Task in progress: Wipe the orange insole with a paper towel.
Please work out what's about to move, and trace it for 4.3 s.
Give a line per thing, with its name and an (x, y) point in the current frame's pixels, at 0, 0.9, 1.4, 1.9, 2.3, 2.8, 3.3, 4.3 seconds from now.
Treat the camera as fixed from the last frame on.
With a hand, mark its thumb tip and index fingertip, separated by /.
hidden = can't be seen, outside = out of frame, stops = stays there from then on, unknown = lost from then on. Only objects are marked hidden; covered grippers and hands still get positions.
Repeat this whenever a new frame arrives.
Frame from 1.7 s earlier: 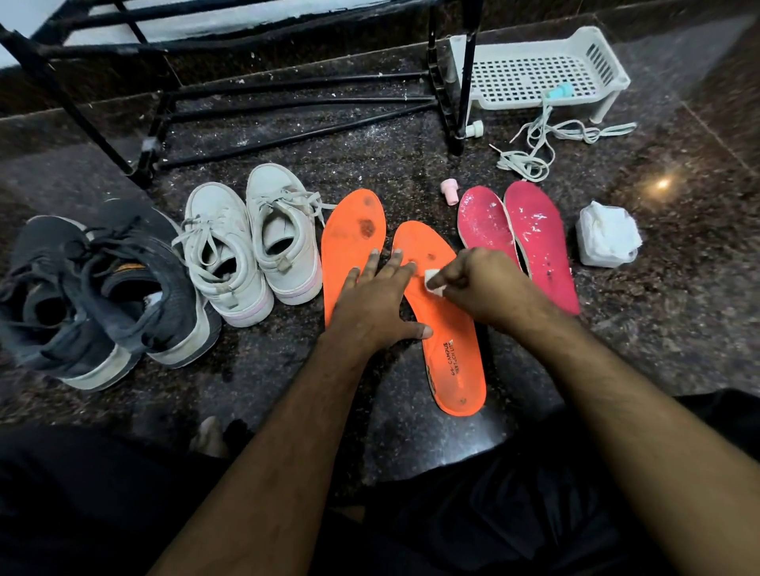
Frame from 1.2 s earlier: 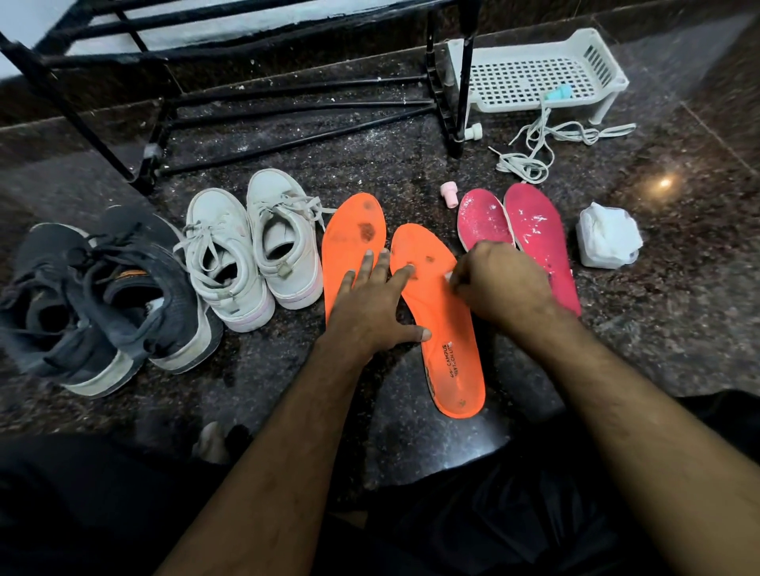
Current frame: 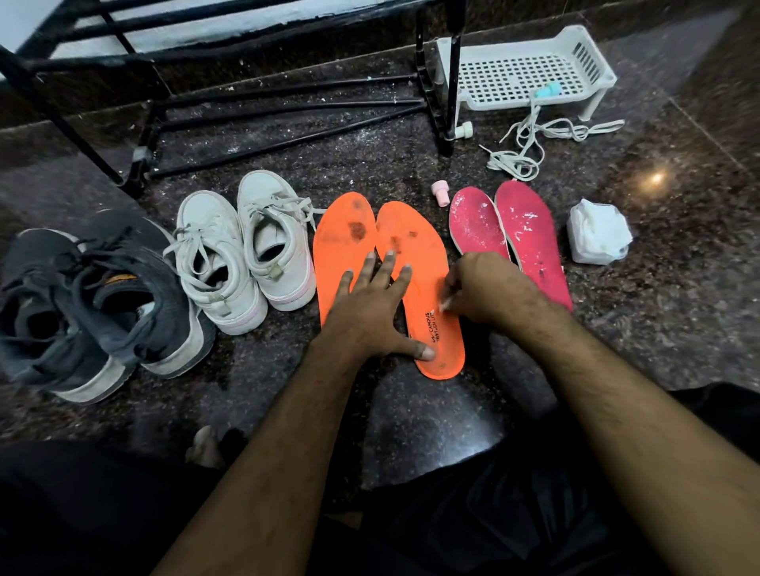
white paper towel: (446, 303) (444, 295) (422, 322) (429, 319) (414, 302) (446, 312) (436, 354) (443, 320)
left hand: (432, 356)/(408, 263) (433, 350)/(407, 259) (431, 350)/(410, 260) (424, 354)/(408, 264) (419, 376)/(408, 264) stops
right hand: (445, 306)/(445, 296) (433, 295)/(436, 291) (425, 328)/(419, 322) (428, 324)/(430, 319) (418, 307)/(412, 306) (446, 311)/(442, 306) (434, 357)/(437, 347) (449, 313)/(435, 311)

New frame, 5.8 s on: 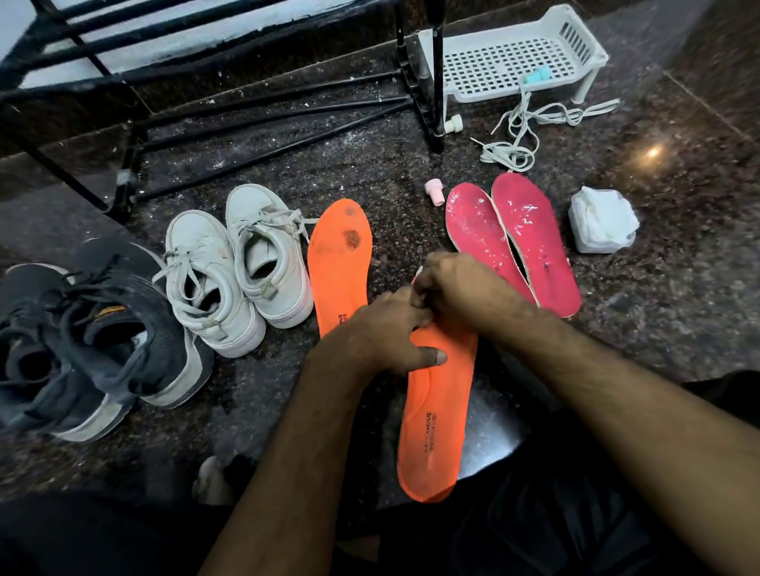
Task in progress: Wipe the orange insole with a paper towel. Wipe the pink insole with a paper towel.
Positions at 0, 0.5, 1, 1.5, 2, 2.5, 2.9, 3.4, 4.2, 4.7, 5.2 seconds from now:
white paper towel: (418, 277) (429, 292) (421, 310) (412, 329) (433, 335) (428, 323) (426, 307) (456, 349) (464, 309) (496, 254) (468, 270)
orange insole with small stains: (439, 386) (428, 364) (439, 351) (445, 332) (431, 311) (418, 284) (418, 273) (416, 274) (393, 264) stops
pink insole: (487, 246) (487, 246) (487, 246) (487, 246) (487, 246) (487, 246) (487, 246) (487, 246) (506, 293) (494, 310) (478, 300)
left hand: (445, 358)/(427, 328) (437, 352)/(431, 293) (436, 351)/(429, 289) (429, 337)/(410, 268) (450, 357)/(412, 261) (443, 340)/(409, 248) (452, 364)/(415, 255) (453, 337)/(429, 272) (442, 275)/(426, 257) (448, 301)/(423, 269) (431, 292)/(447, 280)
right hand: (430, 298)/(417, 298) (448, 289)/(430, 285) (427, 299)/(431, 286) (413, 330)/(409, 327) (443, 325)/(426, 326) (437, 325)/(428, 318) (439, 308)/(424, 308) (457, 349)/(448, 340) (465, 295)/(468, 289) (507, 240)/(487, 229) (449, 278)/(459, 257)

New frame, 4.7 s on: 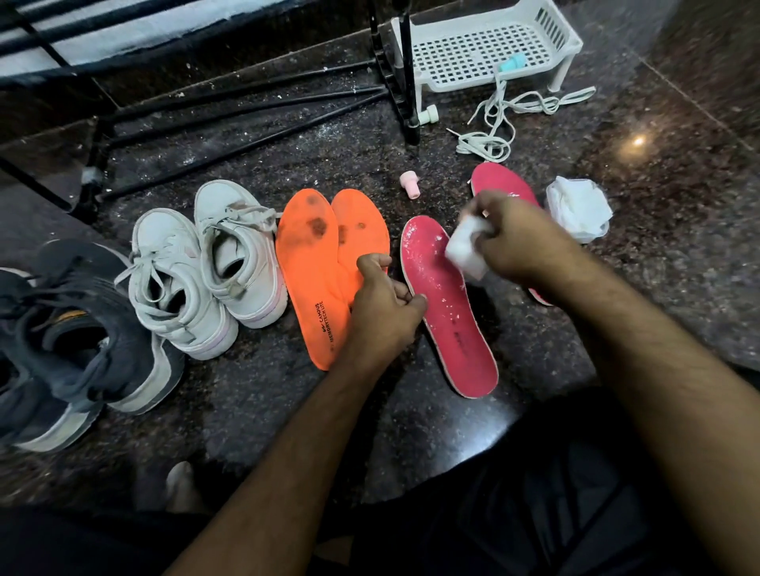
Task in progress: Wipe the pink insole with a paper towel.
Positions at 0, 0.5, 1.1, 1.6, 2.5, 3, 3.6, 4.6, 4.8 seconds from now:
white paper towel: (468, 247) (441, 263) (445, 284) (444, 284) (462, 245) (433, 231) (391, 277) (413, 251) (447, 206)
pink insole: (449, 306) (430, 300) (439, 316) (438, 316) (419, 324) (413, 320) (412, 324) (411, 332) (418, 325)
left hand: (422, 296)/(396, 264) (403, 287)/(419, 274) (418, 298)/(407, 278) (444, 293)/(403, 271) (392, 252)/(440, 269) (371, 241)/(439, 255) (367, 213)/(375, 240) (397, 234)/(461, 257) (398, 235)/(468, 279)
right hand: (478, 232)/(458, 221) (422, 273)/(432, 251) (442, 286)/(440, 268) (439, 290)/(434, 281) (445, 256)/(450, 236) (427, 247)/(427, 219) (389, 269)/(405, 287) (408, 252)/(413, 240) (451, 207)/(460, 200)

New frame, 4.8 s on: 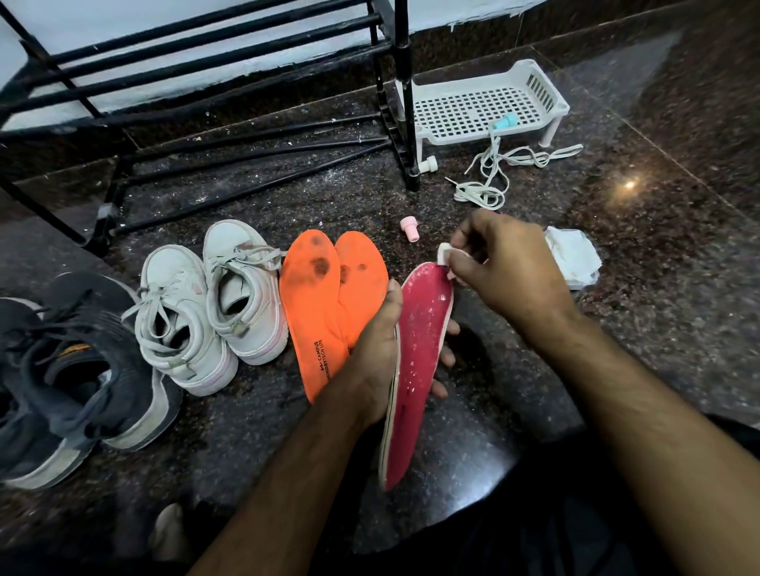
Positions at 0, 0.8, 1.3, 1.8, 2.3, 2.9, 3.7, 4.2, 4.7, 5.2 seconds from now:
white paper towel: (445, 255) (415, 299) (447, 263) (422, 294) (448, 265) (423, 297) (442, 277) (443, 279) (441, 281) (445, 259)
pink insole: (416, 369) (414, 381) (421, 375) (418, 378) (422, 373) (416, 378) (420, 373) (433, 372) (422, 363) (428, 362)
left hand: (398, 281)/(464, 325) (400, 283)/(455, 320) (405, 289)/(457, 333) (409, 290)/(453, 326) (411, 292)/(458, 333) (410, 293)/(451, 326) (406, 291)/(450, 324) (396, 292)/(432, 315) (388, 289)/(428, 312) (410, 284)/(452, 311)
right hand: (449, 256)/(457, 251) (411, 299)/(409, 289) (448, 269)/(445, 261) (422, 300)/(416, 295) (446, 267)/(452, 264) (423, 300)/(421, 294) (442, 285)/(441, 278) (441, 278)/(438, 274) (434, 280)/(432, 275) (456, 249)/(439, 246)

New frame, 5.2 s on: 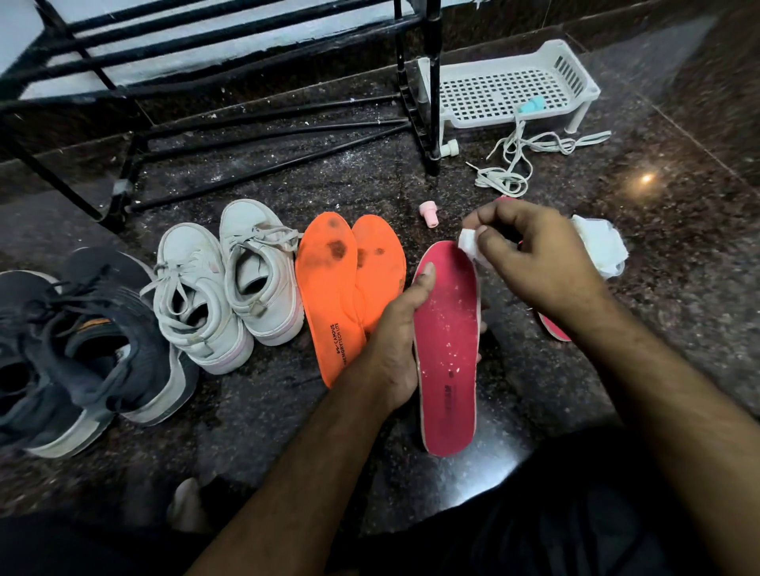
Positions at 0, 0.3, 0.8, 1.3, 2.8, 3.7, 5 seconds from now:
white paper towel: (470, 243) (462, 278) (457, 283) (462, 294) (461, 265) (458, 251) (456, 261)
pink insole: (448, 348) (462, 366) (438, 357) (446, 363) (439, 362) (441, 358) (433, 356)
left hand: (433, 268)/(472, 298) (438, 269)/(489, 290) (410, 264)/(471, 296) (418, 270)/(480, 312) (411, 267)/(475, 313) (414, 261)/(479, 299) (402, 258)/(473, 305)
right hand: (482, 234)/(464, 230) (458, 255)/(454, 248) (450, 293)/(448, 278) (457, 306)/(451, 294) (452, 276)/(457, 268) (448, 255)/(460, 248) (445, 266)/(458, 260)

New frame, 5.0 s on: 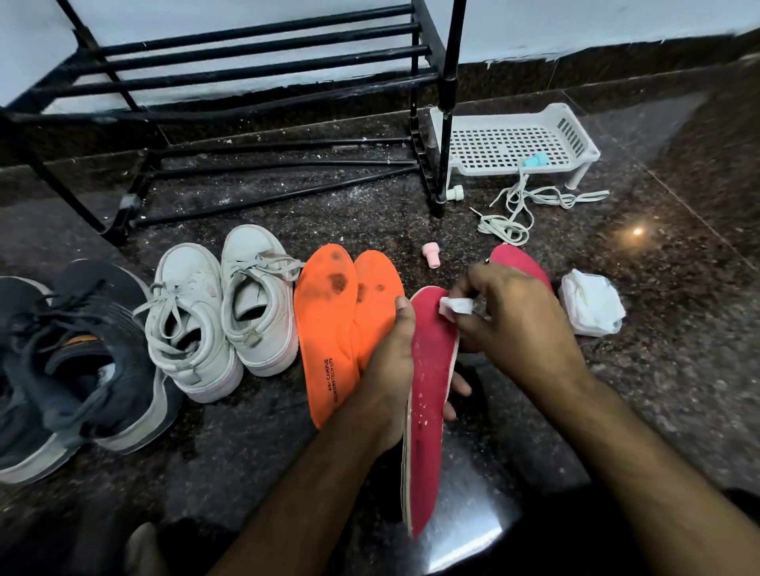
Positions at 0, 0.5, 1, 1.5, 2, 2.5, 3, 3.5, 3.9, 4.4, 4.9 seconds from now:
white paper towel: (457, 308) (428, 352) (430, 369) (439, 315) (447, 311) (438, 348) (427, 374) (423, 401) (421, 376) (427, 357) (450, 304)
pink insole: (429, 404) (427, 406) (426, 407) (425, 404) (430, 406) (429, 413) (427, 413) (420, 416) (424, 413) (416, 376) (409, 339)
left hand: (404, 300)/(472, 354) (411, 294)/(475, 342) (412, 293)/(475, 351) (408, 294)/(473, 350) (413, 303)/(477, 348) (416, 303)/(478, 351) (403, 299)/(470, 352) (365, 271)/(425, 333) (385, 294)/(436, 345) unknown
right hand: (447, 312)/(459, 307) (425, 359)/(423, 351) (427, 379)/(416, 367) (436, 323)/(435, 317) (447, 320)/(460, 308) (436, 350)/(440, 336) (428, 378)/(418, 374) (425, 404)/(420, 399) (420, 378)/(419, 375) (413, 366)/(422, 364) (443, 311)/(444, 304)

